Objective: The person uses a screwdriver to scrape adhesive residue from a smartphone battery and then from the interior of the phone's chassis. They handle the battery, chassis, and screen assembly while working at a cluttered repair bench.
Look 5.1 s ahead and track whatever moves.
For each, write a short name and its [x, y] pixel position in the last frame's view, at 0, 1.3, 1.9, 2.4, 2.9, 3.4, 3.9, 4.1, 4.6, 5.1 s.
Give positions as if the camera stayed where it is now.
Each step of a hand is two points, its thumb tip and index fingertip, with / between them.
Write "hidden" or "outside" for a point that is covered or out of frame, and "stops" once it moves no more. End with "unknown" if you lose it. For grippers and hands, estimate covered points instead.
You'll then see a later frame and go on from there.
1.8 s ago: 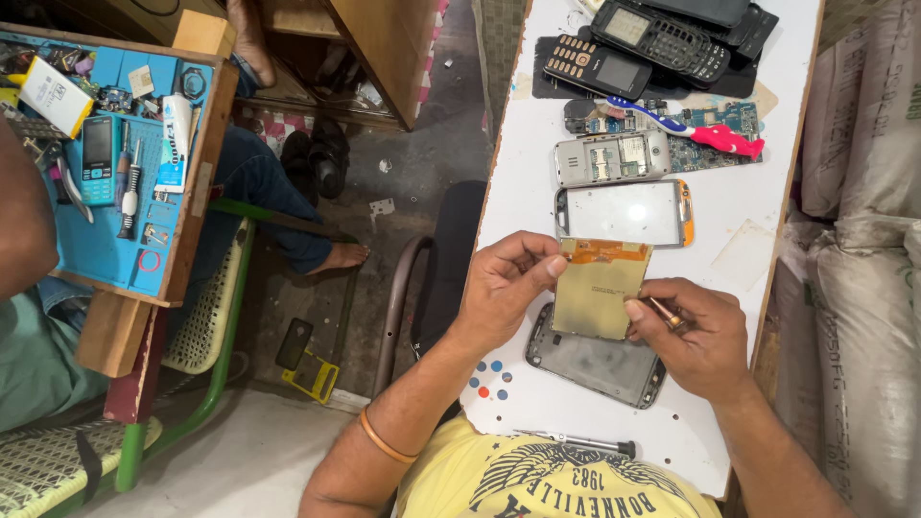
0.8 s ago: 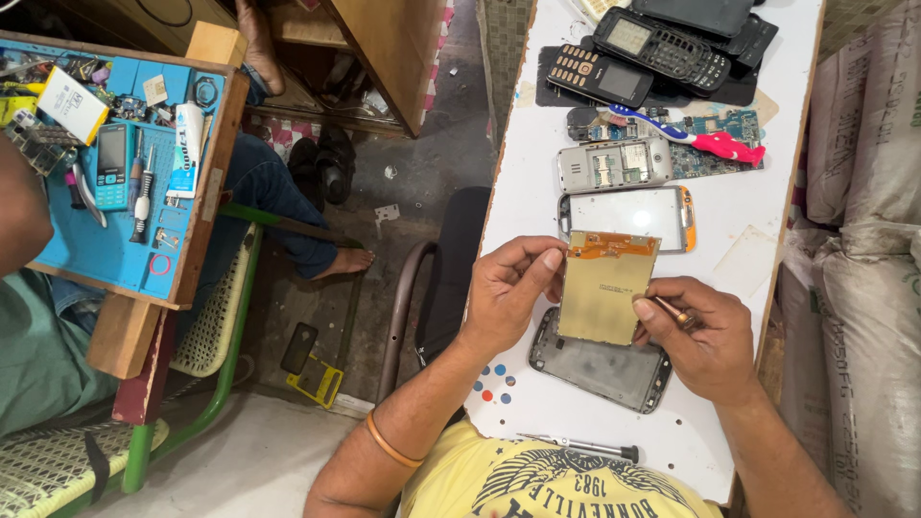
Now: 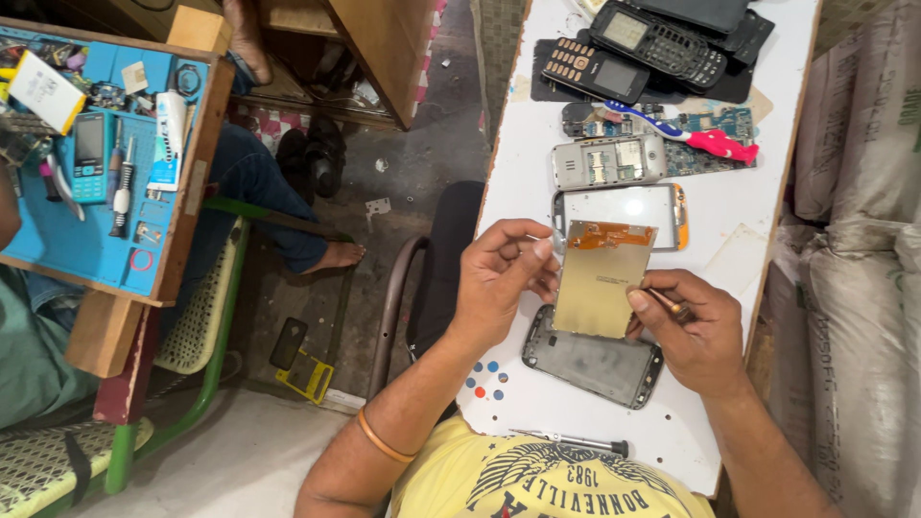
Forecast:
phone LCD panel with metal back and orange flex cable: [602, 281] [599, 287] [597, 286] [602, 280] [597, 283] [595, 285] [585, 303] [588, 303] [600, 295] [623, 279]
copper-colored precision screwdriver: [658, 298] [654, 304] [652, 304] [661, 293] [656, 294] [653, 296] [643, 307] [645, 305] [662, 294] [691, 290]
left hand: [542, 249]/[548, 236] [556, 269]/[562, 255] [557, 263]/[560, 251] [562, 272]/[565, 246] [547, 257]/[556, 256] [544, 252]/[553, 240] [562, 257]/[567, 257] [558, 257]/[563, 257] [559, 254]/[572, 244] [569, 270]/[567, 224]
right hand: [639, 300]/[634, 289] [631, 303]/[630, 289] [630, 305]/[631, 292] [643, 294]/[635, 284] [635, 299]/[626, 287] [637, 300]/[629, 289] [624, 314]/[618, 302] [626, 310]/[619, 298] [642, 298]/[635, 289] [668, 284]/[657, 274]

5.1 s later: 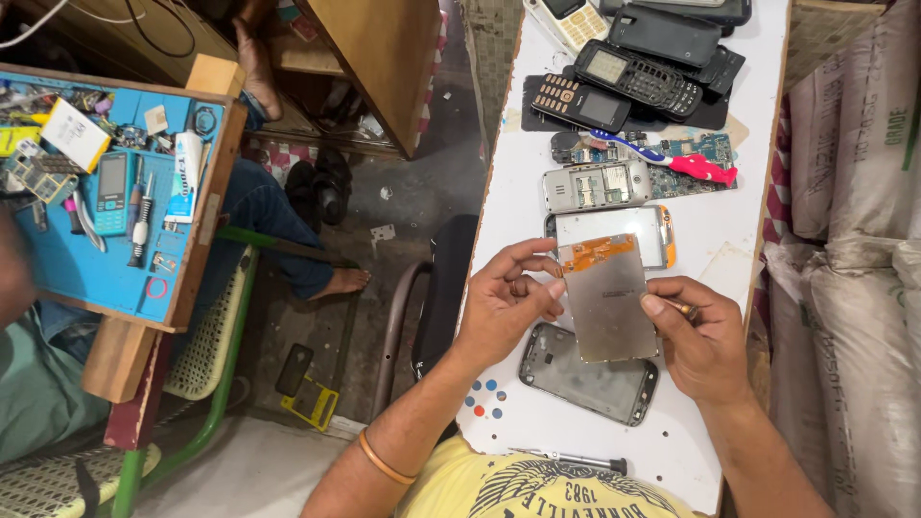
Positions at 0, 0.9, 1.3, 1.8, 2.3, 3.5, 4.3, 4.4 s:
phone LCD panel with metal back and orange flex cable: [609, 298] [606, 299] [608, 304] [606, 309] [597, 312] [601, 310] [596, 315] [594, 316]
copper-colored precision screwdriver: [675, 307] [659, 300] [659, 296] [654, 300] [648, 306] [653, 304] [645, 309] [644, 311]
left hand: [556, 290]/[553, 246] [557, 296]/[557, 281] [558, 298]/[556, 286] [551, 291]/[549, 280] [542, 282]/[540, 273] [562, 301]/[554, 260] [557, 287]/[551, 285] [554, 284]/[547, 282]
right hand: [652, 302]/[643, 293] [644, 302]/[634, 285] [643, 299]/[631, 282] [636, 304]/[626, 287] [628, 312]/[619, 294] [635, 308]/[627, 291] [628, 316]/[620, 295] [625, 316]/[618, 295]

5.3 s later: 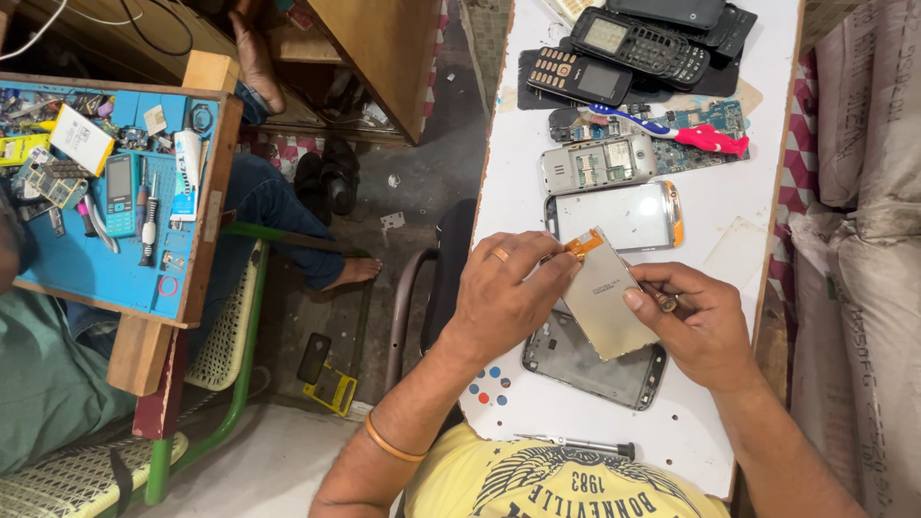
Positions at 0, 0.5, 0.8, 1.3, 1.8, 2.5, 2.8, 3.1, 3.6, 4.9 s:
phone LCD panel with metal back and orange flex cable: [602, 295] [604, 299] [604, 299] [601, 298] [599, 295] [599, 291] [599, 297] [591, 293] [589, 295] [597, 344]
left hand: [570, 271]/[569, 259] [566, 262]/[562, 256] [566, 256]/[559, 257] [564, 258]/[560, 255] [576, 256]/[576, 246] [579, 251]/[579, 241] [576, 239]/[573, 235] [560, 226]/[558, 222] [528, 208]/[544, 212] [583, 287]/[586, 271]

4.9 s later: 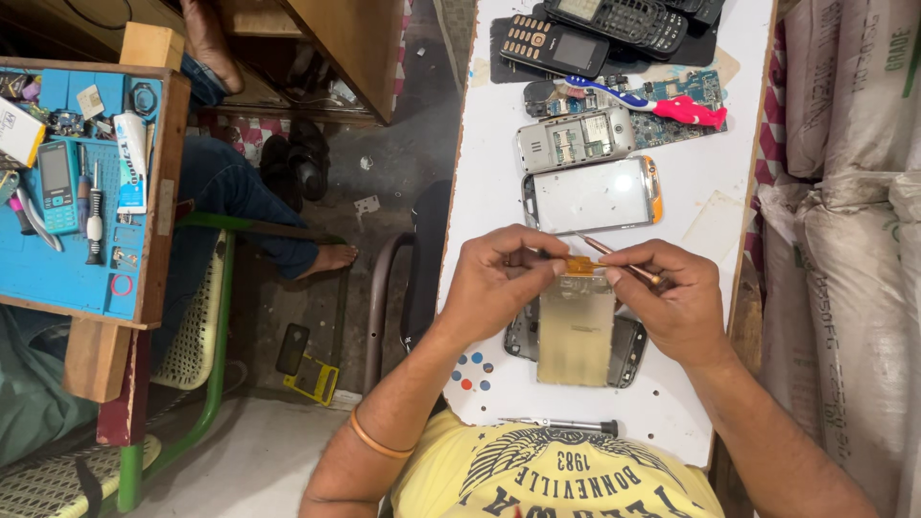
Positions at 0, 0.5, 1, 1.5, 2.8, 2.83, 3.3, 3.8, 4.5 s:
copper-colored precision screwdriver: [622, 260] [613, 256] [634, 243] [611, 254] [624, 260] [622, 259] [621, 257] [624, 256] [607, 255]
left hand: [562, 268]/[564, 252] [559, 282]/[575, 271] [568, 294]/[567, 223] [565, 283]/[556, 216] [566, 283]/[563, 213] [566, 284]/[563, 213] [555, 290]/[561, 212] [544, 291]/[558, 213] [558, 280]/[557, 211]
right hand: [612, 274]/[608, 262] [603, 286]/[601, 267] [620, 259]/[617, 236] [607, 278]/[605, 264] [610, 274]/[609, 253] [609, 275]/[609, 254] [610, 272]/[609, 253] [615, 269]/[612, 249] [587, 287]/[589, 254]

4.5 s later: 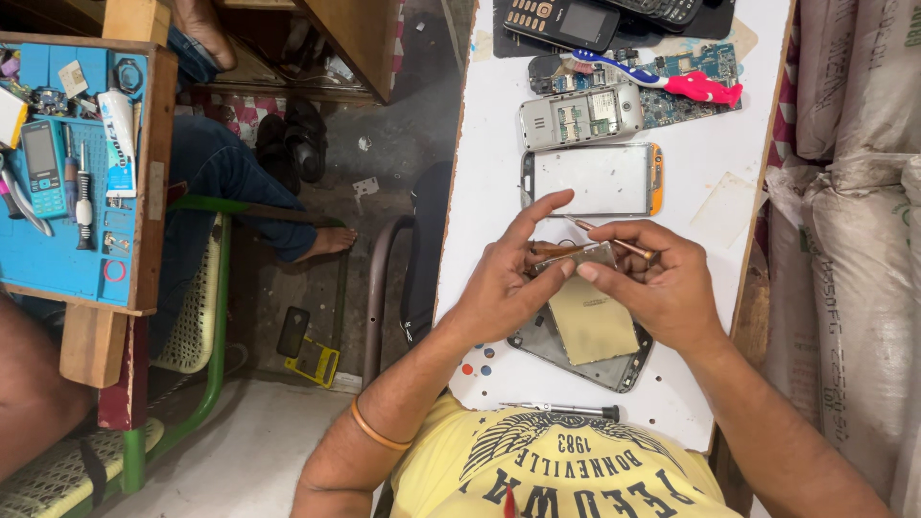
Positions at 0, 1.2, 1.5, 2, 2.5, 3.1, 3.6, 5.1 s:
phone LCD panel with metal back and orange flex cable: [587, 305] [582, 295] [580, 292] [580, 282] [583, 279] [583, 278] [577, 283] [607, 264]
copper-colored precision screwdriver: [614, 240] [637, 229] [647, 238] [652, 253] [654, 251] [652, 251] [643, 257] [640, 286]
left hand: [565, 266]/[564, 194] [541, 242]/[549, 191] [538, 236]/[543, 184] [532, 229]/[547, 189] [533, 231]/[552, 207] [531, 232]/[551, 219] [543, 244]/[559, 238] [543, 314]/[568, 306]
right hand: [593, 273]/[596, 239] [634, 243]/[621, 216] [638, 244]/[623, 223] [629, 249]/[616, 247] [631, 249]/[620, 244] [632, 249]/[620, 247] [620, 259]/[611, 255] [631, 277]/[635, 295]

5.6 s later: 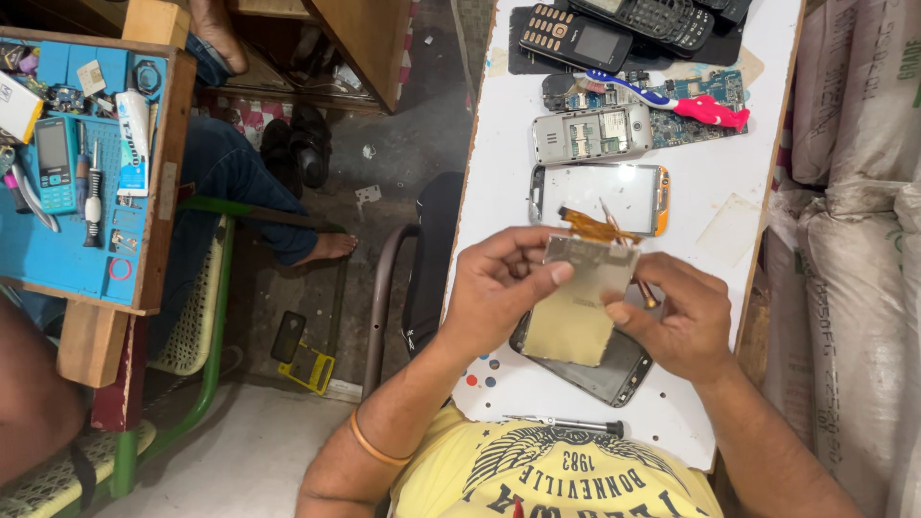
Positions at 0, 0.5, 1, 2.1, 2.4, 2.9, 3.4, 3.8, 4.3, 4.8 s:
phone LCD panel with metal back and orange flex cable: [578, 299] [588, 301] [590, 308] [591, 315] [596, 313] [589, 309] [601, 316] [603, 314] [591, 320] [568, 315]
copper-colored precision screwdriver: [633, 266] [637, 240] [636, 242] [629, 250] [636, 253] [630, 252] [616, 253] [620, 256] [599, 256] [601, 255]
left hand: [563, 274]/[565, 236] [565, 277]/[574, 234] [568, 284]/[577, 256] [588, 283]/[573, 272] [568, 285]/[575, 243] [575, 289]/[565, 233] [573, 291]/[583, 247] [563, 284]/[577, 237] [585, 284]/[582, 272] [555, 268]/[560, 268]
right hand: [610, 306]/[619, 272] [631, 285]/[633, 243] [630, 288]/[629, 245] [625, 279]/[627, 267] [630, 272]/[630, 263] [627, 271]/[626, 261] [610, 285]/[616, 268] [617, 283]/[617, 267] [622, 273]/[606, 273] [607, 289]/[601, 268]

